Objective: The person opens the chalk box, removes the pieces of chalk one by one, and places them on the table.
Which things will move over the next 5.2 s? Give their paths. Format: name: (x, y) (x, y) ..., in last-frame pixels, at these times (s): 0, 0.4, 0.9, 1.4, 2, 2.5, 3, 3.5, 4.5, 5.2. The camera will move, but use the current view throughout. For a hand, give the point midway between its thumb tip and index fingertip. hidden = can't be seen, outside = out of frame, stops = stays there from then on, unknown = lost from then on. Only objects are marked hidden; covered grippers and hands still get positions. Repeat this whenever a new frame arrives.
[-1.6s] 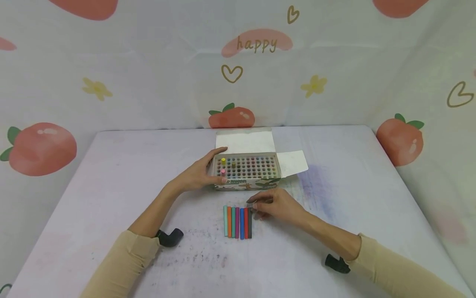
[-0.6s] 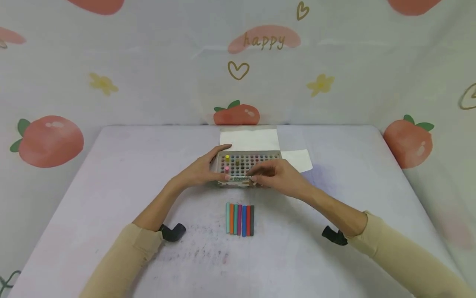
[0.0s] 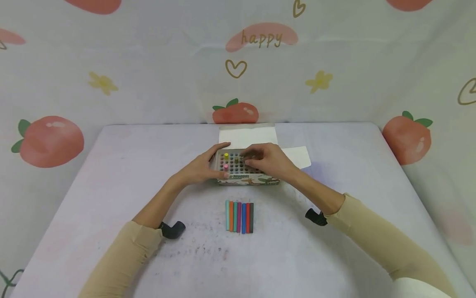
olive green chalk stick: (237, 161) (237, 161) (237, 162) (237, 161) (238, 159) (239, 155) (241, 152) (253, 159) (261, 180) (261, 197)
right hand: (241, 161) (238, 159) (234, 162) (233, 162) (234, 156) (235, 150) (240, 143) (250, 148) (257, 171) (257, 184)

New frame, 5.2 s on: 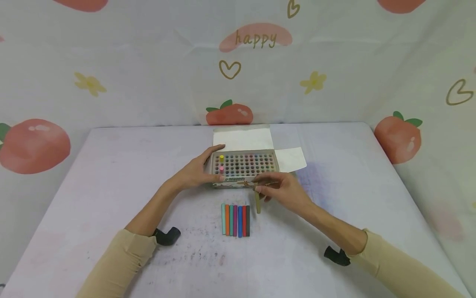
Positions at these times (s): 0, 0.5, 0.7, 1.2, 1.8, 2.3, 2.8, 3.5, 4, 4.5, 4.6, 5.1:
olive green chalk stick: (257, 200) (256, 209) (254, 214) (253, 220) stops
right hand: (253, 187) (251, 196) (250, 201) (250, 209) (250, 211) (251, 208) (242, 192) (235, 166) (224, 165) (220, 171) stops

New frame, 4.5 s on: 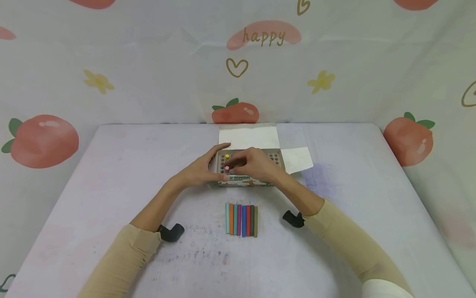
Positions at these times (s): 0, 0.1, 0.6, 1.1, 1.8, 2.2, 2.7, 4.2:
pink chalk stick: (227, 170) (227, 170) (227, 170) (228, 167) (233, 161) (242, 162) (255, 172) (264, 212)
right hand: (226, 170) (225, 171) (224, 171) (225, 166) (232, 154) (241, 153) (254, 161) (260, 200)

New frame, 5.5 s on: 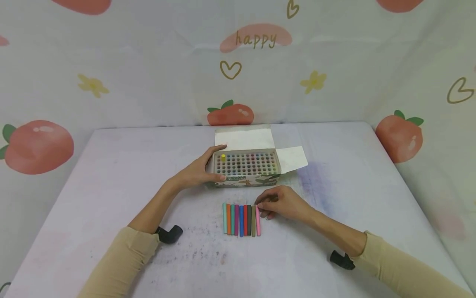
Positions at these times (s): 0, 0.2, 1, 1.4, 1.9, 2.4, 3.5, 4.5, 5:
right hand: (256, 208) (256, 207) (250, 175) (245, 166) (234, 158) (227, 158) (220, 160) (221, 154) (222, 149)

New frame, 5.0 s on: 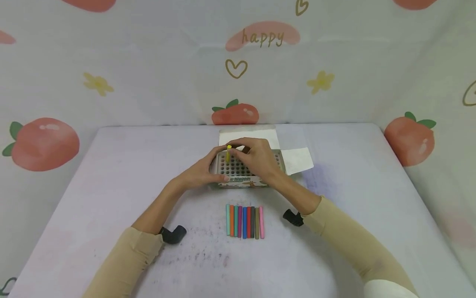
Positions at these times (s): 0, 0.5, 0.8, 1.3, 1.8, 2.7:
yellow chalk stick: (228, 155) (234, 154) (239, 157) (251, 165) (265, 179) (271, 208)
right hand: (226, 149) (231, 144) (236, 145) (249, 154) (262, 167) (268, 197)

